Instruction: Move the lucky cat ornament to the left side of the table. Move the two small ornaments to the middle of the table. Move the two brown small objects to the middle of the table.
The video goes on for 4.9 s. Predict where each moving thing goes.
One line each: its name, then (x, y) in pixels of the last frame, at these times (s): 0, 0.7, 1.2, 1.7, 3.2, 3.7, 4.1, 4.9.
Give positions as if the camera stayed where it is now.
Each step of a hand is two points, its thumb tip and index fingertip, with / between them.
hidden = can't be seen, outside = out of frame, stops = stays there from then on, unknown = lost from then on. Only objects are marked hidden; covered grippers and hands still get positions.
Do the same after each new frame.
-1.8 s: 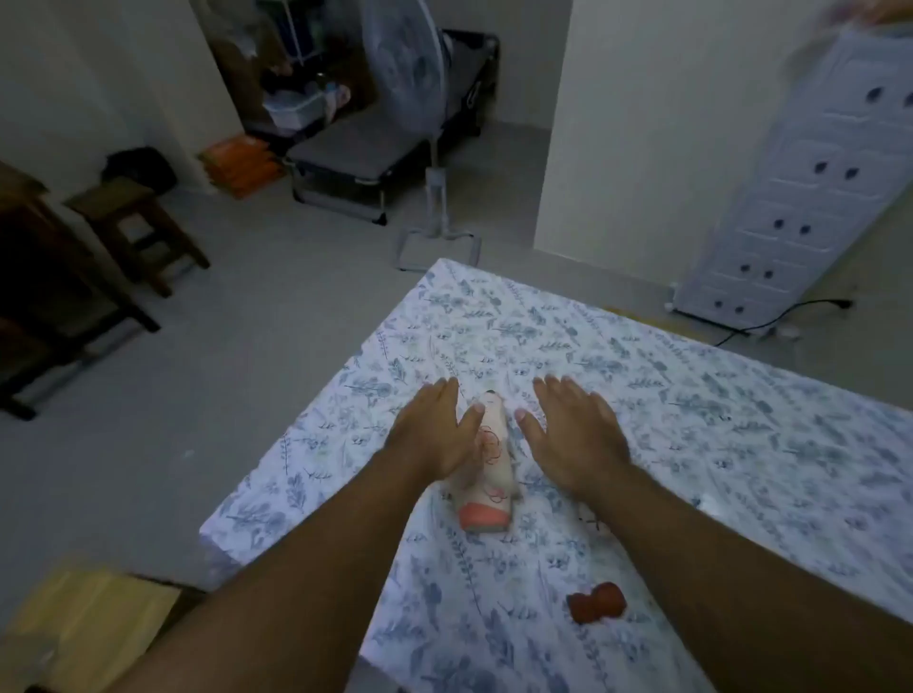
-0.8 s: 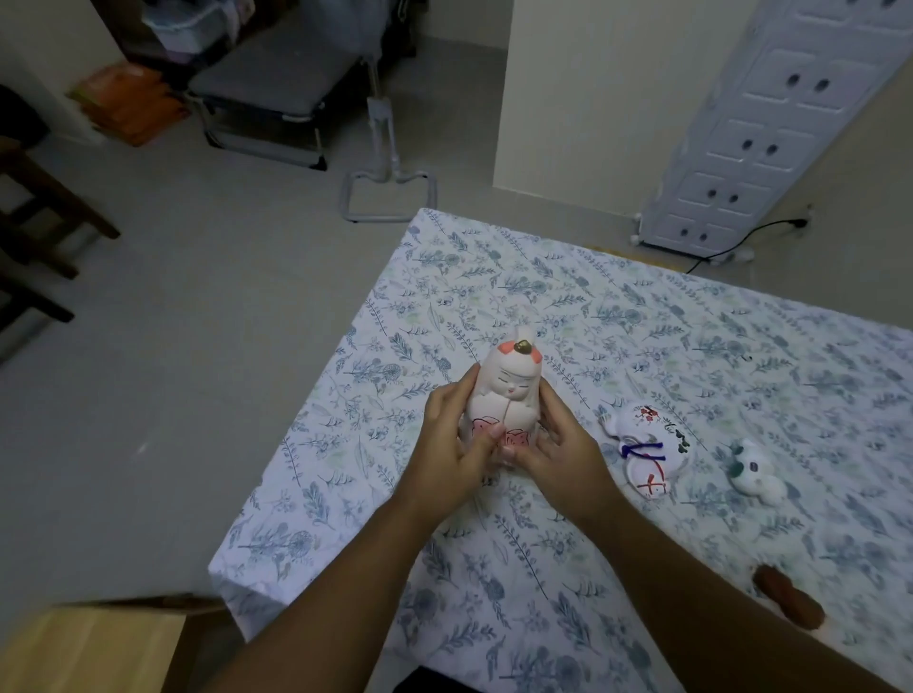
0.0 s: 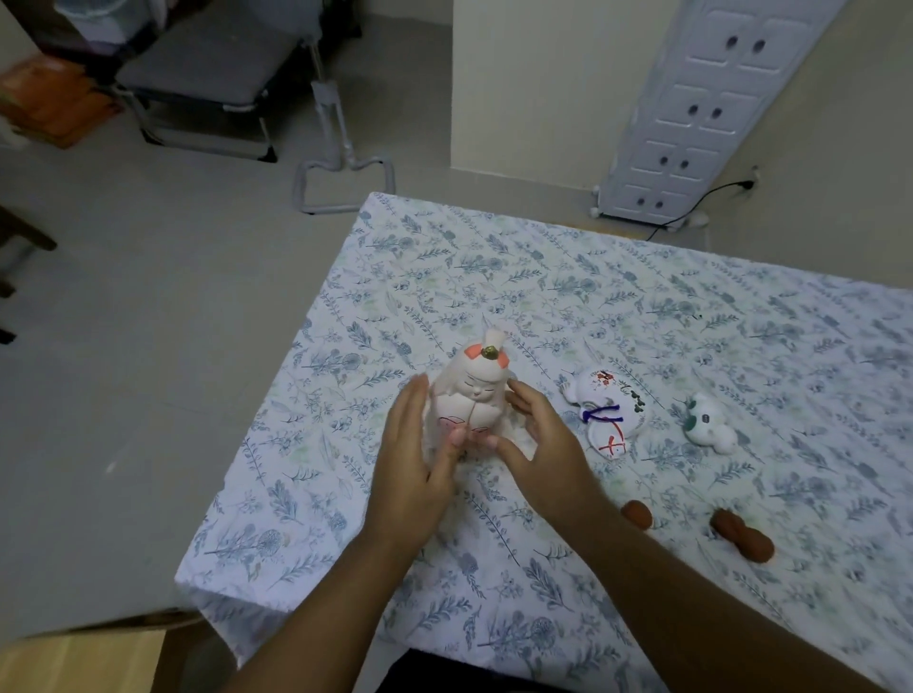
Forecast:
white ornament with purple ribbon: (606, 412) (606, 412) (654, 384) (642, 393) (637, 399) stops
small white ornament with green marks: (709, 424) (709, 424) (695, 413) stops
small brown wooden figure: (635, 516) (635, 516) (635, 516) (635, 516) (644, 496) (655, 496) stops
small brown wooden figure: (742, 534) (742, 534) (742, 534) (742, 534) (720, 504) (698, 505) stops
left hand: (456, 423)/(423, 375) (626, 417)/(565, 391) (663, 409)/(640, 353) (657, 423)/(627, 373) (654, 513)/(660, 472) (662, 513)/(671, 487) (675, 520)/(675, 505) (561, 478)/(539, 432)
right hand: (488, 440)/(500, 382) (720, 433)/(747, 409) (698, 434)/(703, 388) (687, 431)/(699, 384) (700, 506)/(710, 486) (692, 519)/(693, 506) (689, 527)/(696, 512) (597, 482)/(610, 426)

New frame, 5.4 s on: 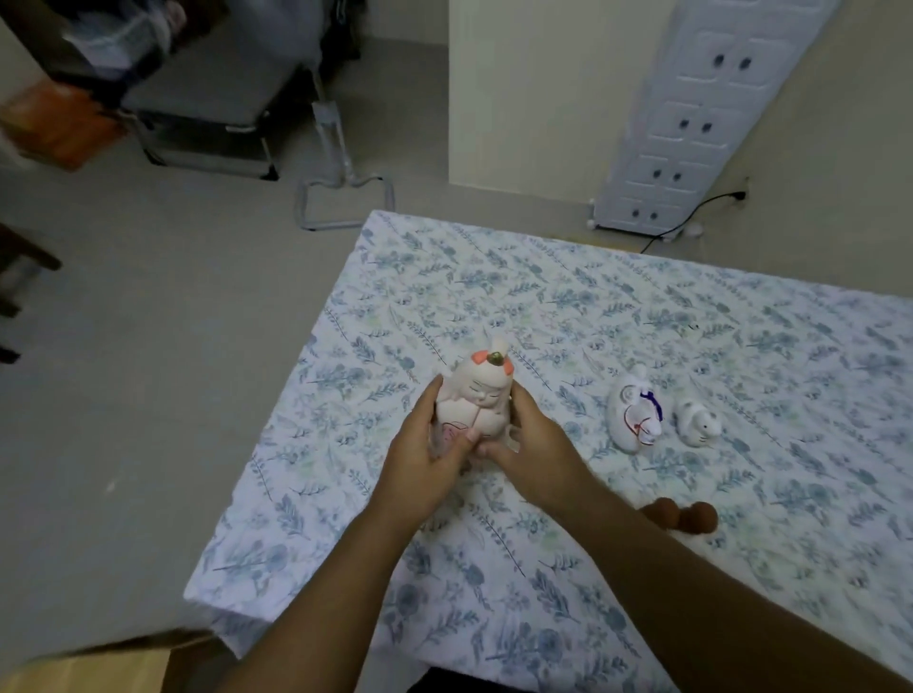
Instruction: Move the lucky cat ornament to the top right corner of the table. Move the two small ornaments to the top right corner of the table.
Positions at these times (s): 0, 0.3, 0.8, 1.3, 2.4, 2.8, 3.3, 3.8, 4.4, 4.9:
large cream lucky cat figurine: (475, 403) (585, 364) outside outside outside stops
white ornament with purple ribbon: (636, 413) (636, 413) (636, 413) (636, 413) (636, 413) (636, 413) (691, 400) outside outside outside
small white ornament with green marks: (696, 423) (696, 423) (696, 423) (696, 423) (696, 423) (696, 423) (743, 438) outside outside outside
left hand: (482, 428)/(462, 376) (599, 388)/(583, 318) outside outside outside/(909, 356) (703, 410)/(659, 362) (722, 415)/(704, 371) outside outside outside
right hand: (475, 445)/(482, 372) (593, 416)/(627, 341) outside outside outside (704, 448)/(714, 394) (743, 456)/(756, 424) outside outside outside

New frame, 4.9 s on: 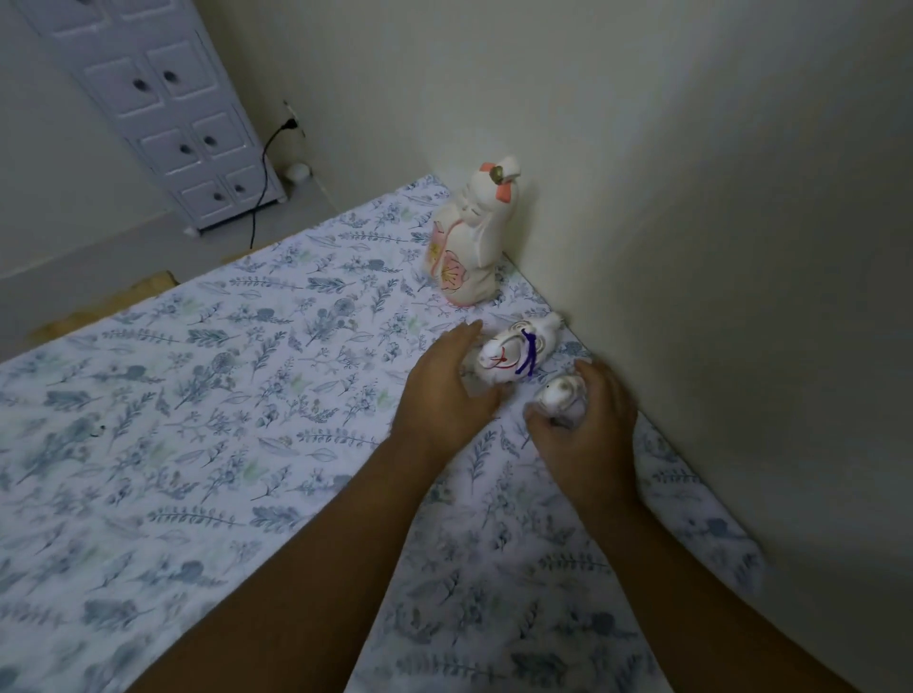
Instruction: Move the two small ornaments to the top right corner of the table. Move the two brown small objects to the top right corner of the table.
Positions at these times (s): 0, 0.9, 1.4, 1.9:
small brown wooden figure: hidden outside (362, 608) (595, 440)
small brown wooden figure: hidden outside (439, 577) (642, 472)
left hand: (493, 392)/(471, 332) outside (375, 630)/(381, 621) (602, 458)/(606, 409)
right hand: (522, 418)/(567, 373) outside (433, 600)/(453, 593) (634, 470)/(643, 484)

